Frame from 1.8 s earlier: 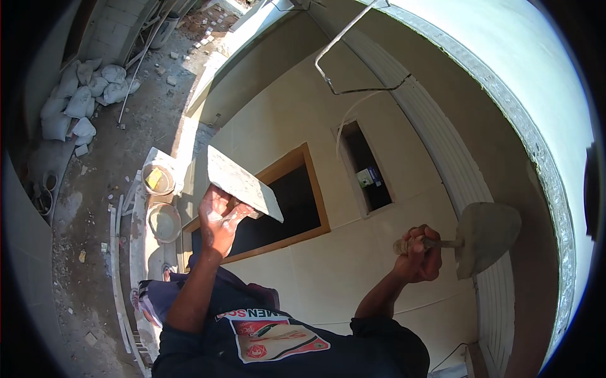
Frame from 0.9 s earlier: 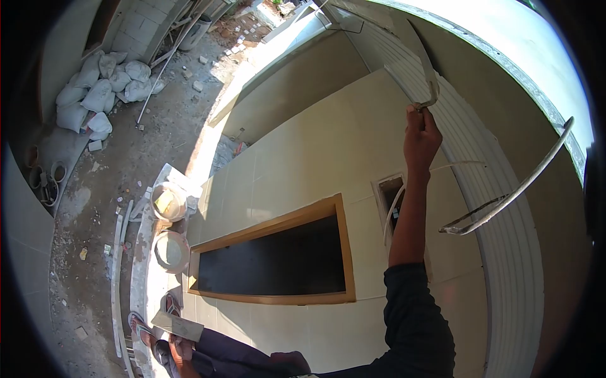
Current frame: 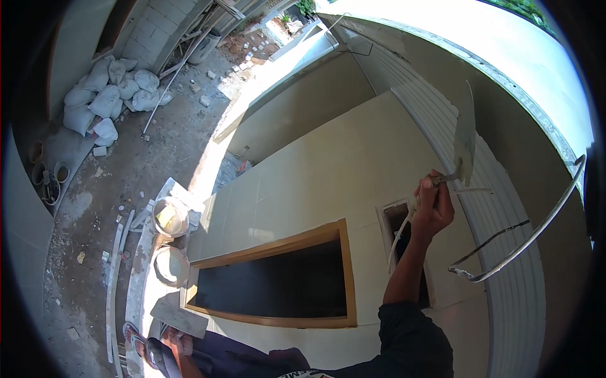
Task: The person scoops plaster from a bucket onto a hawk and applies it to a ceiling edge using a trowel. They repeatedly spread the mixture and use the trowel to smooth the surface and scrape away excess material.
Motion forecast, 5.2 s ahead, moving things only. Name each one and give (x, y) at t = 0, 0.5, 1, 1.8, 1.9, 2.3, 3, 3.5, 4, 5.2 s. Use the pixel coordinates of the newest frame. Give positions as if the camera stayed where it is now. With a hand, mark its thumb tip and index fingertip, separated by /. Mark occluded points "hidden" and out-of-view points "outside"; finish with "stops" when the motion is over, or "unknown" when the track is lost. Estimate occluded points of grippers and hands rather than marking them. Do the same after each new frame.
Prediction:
pointed trowel with wooden handle: (462, 146) (468, 129) (288, 227) (185, 275) (186, 270) (175, 274) (180, 266) (174, 277) (183, 280) (187, 274)
rectangular plastering hawk: (179, 318) (188, 319) (182, 322) (155, 296) (156, 297) (150, 264) (147, 243) (148, 264) (150, 261) (153, 256)
left hand: (188, 343)/(177, 333) (183, 325)/(182, 311) (177, 334)/(175, 320) (150, 300)/(151, 296) (150, 300)/(152, 295) (142, 269)/(146, 262) (138, 245)/(146, 241) (143, 266)/(147, 258) (146, 263)/(150, 255) (147, 258)/(155, 255)
right hand: (425, 175)/(427, 166) (438, 160)/(439, 156) (286, 262)/(287, 256) (194, 289)/(198, 289) (190, 278)/(193, 279) (186, 280)/(188, 280) (186, 277)/(187, 280) (176, 275)/(177, 281) (189, 285)/(186, 290) (186, 293)/(185, 296)

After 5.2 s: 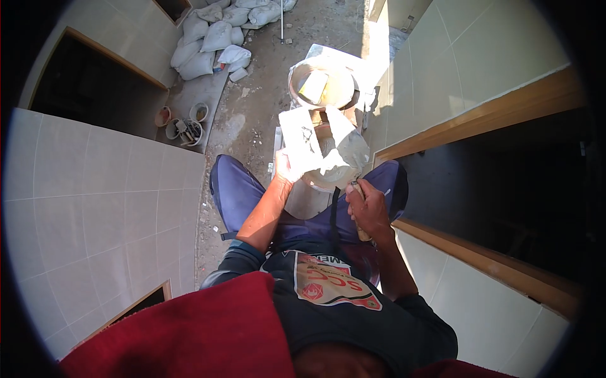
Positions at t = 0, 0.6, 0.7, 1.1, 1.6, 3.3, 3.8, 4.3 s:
pointed trowel with wooden handle: (350, 153) (328, 165) (334, 167) (332, 169) (331, 162) hidden hidden hidden
rectangular plastering hawk: (300, 140) (274, 143) (281, 141) (287, 135) (289, 123) hidden hidden (179, 176)
left hand: (291, 144)/(303, 138) (264, 147)/(277, 139) (269, 146)/(283, 138) (275, 140)/(289, 133) (275, 130)/(293, 117) unknown
right hand: (348, 185)/(348, 191) (334, 183)/(341, 185) (342, 188)/(347, 191) (332, 181)/(337, 186) (330, 175)/(335, 169) unknown

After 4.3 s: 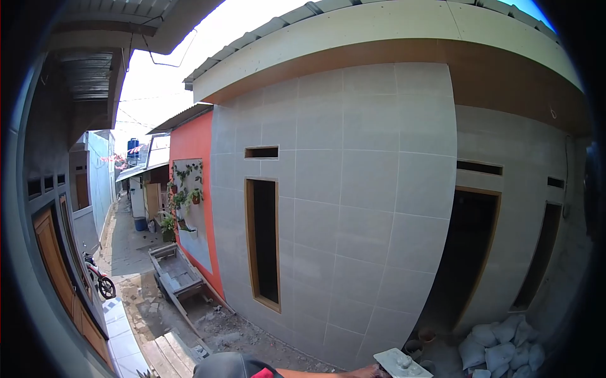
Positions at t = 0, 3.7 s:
rectangular plastering hawk: (402, 365) outside

